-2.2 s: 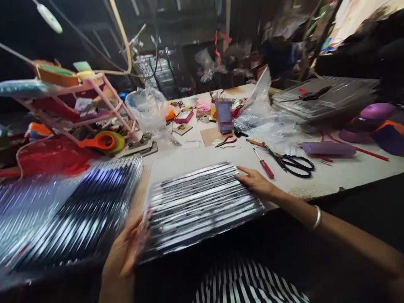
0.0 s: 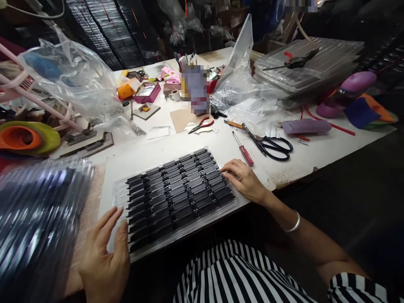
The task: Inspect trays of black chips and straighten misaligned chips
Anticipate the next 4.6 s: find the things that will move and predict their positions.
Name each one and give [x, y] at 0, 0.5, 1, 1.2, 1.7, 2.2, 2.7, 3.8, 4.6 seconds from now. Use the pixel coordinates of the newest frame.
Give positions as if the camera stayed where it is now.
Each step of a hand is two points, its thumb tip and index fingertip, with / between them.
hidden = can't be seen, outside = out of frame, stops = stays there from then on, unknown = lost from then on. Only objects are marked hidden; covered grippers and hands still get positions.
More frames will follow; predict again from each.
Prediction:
single black chip: [211, 175] [215, 199] [214, 215] [217, 218] [220, 222] [220, 219] [221, 218] [212, 176] hidden
left hand: [129, 222]/[124, 205] [212, 207]/[217, 191] [221, 215]/[222, 212] [221, 219]/[224, 216] [224, 221]/[228, 219] [235, 225]/[222, 214] [231, 220]/[223, 213] [125, 231]/[125, 219] [130, 227]/[127, 212]
right hand: [225, 173]/[220, 173] [232, 193]/[230, 199] [232, 216]/[228, 217] [234, 218]/[232, 221] [236, 220]/[238, 228] [231, 207]/[234, 210] [232, 206]/[235, 212] [221, 173]/[218, 176] [219, 169]/[221, 173]

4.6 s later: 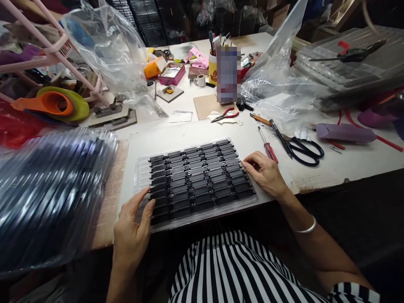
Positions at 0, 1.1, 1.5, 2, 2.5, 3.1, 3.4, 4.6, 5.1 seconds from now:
clear plastic tray of black chips: [191, 179] [191, 179] [191, 179] [191, 179] [191, 179] [191, 179] [191, 179] [194, 206] [199, 209]
left hand: [152, 202]/[149, 187] [215, 188]/[223, 186] [165, 197]/[157, 174] [166, 195]/[162, 176] [187, 172]/[189, 176] [143, 190]/[148, 185] [122, 211]/[126, 201] [113, 239]/[118, 227] [108, 246]/[124, 225]
right hand: [244, 162]/[244, 166] [231, 186]/[231, 186] [251, 166]/[245, 163] [210, 172]/[209, 171] [205, 171]/[207, 173] [224, 175]/[222, 178] [250, 164]/[246, 161] [263, 202]/[258, 192] unknown

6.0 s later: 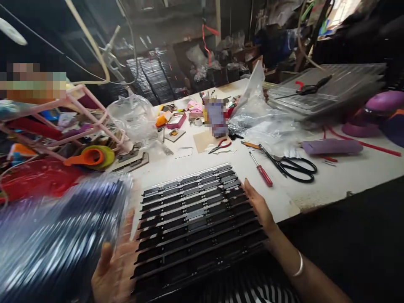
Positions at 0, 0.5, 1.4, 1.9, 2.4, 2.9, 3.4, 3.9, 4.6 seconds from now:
left hand: [115, 242]/[133, 214] [134, 244]/[137, 216] [129, 243]/[136, 217] [129, 244]/[136, 220] [133, 237]/[137, 220] [131, 231]/[141, 214] [133, 233]/[141, 215] [130, 232]/[139, 213] [132, 233]/[141, 216]
right hand: [241, 179]/[226, 178] [236, 186]/[222, 185] [230, 192]/[218, 192] [232, 191]/[223, 181] [234, 187]/[225, 181] [232, 189]/[217, 189] [232, 190]/[218, 190] [233, 193]/[225, 195] [234, 198]/[225, 191]

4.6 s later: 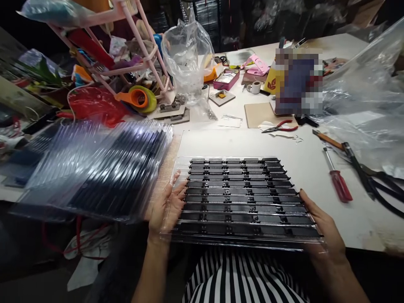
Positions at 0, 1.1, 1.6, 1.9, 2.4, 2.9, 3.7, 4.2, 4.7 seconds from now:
clear plastic tray of black chips: [235, 195] [230, 190] [226, 185] [229, 183] [232, 184] [233, 183] stops
left hand: [173, 183]/[180, 171] [175, 181]/[180, 171] [161, 191]/[174, 171] [170, 190]/[177, 171] [173, 186]/[179, 173] [171, 184]/[181, 174] [178, 192]/[179, 170] [177, 189]/[180, 171] [176, 188]/[181, 172]
right hand: [292, 194]/[286, 183] [297, 187]/[280, 183] [292, 185]/[281, 177] [296, 186]/[287, 179] [295, 188]/[291, 186] [306, 197]/[295, 187] [294, 193]/[294, 183] [295, 193]/[296, 185] [295, 192]/[292, 183]

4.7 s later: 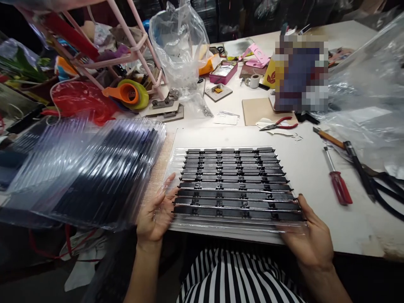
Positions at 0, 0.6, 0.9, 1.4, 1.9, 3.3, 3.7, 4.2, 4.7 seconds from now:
clear plastic tray of black chips: [229, 183] [224, 183] [224, 182] [227, 182] [230, 181] [229, 176] stops
left hand: [167, 193]/[174, 174] [168, 200]/[170, 174] [169, 198]/[169, 174] [167, 193]/[172, 175] [169, 191]/[176, 177] [167, 202]/[173, 176] [170, 204]/[174, 175] [168, 205]/[172, 176] [168, 198]/[175, 176]
right hand: [293, 196]/[290, 186] [299, 193]/[282, 183] [300, 192]/[285, 187] [298, 193]/[288, 188] [307, 204]/[302, 190] [307, 196]/[296, 186] [305, 197]/[295, 187] [302, 197]/[296, 186] [307, 198]/[297, 186]

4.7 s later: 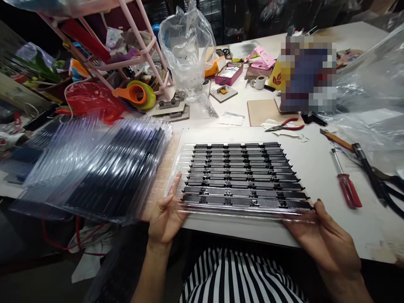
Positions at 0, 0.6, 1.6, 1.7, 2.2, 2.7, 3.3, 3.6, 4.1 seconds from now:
clear plastic tray of black chips: [237, 175] [238, 175] [229, 171] [230, 171] [232, 170] [235, 173] [232, 173] [233, 173] [236, 173]
left hand: [174, 195]/[181, 174] [176, 192]/[181, 174] [176, 189]/[179, 172] [176, 189]/[179, 172] [177, 188]/[180, 172] [178, 187]/[179, 171] [179, 190]/[183, 172] stops
right hand: [313, 198]/[304, 186] [310, 201]/[297, 190] [305, 201]/[292, 182] [305, 201]/[292, 182] [311, 200]/[296, 185] [313, 198]/[296, 189] [313, 204]/[293, 198] [316, 206]/[296, 199] [315, 205]/[296, 207]

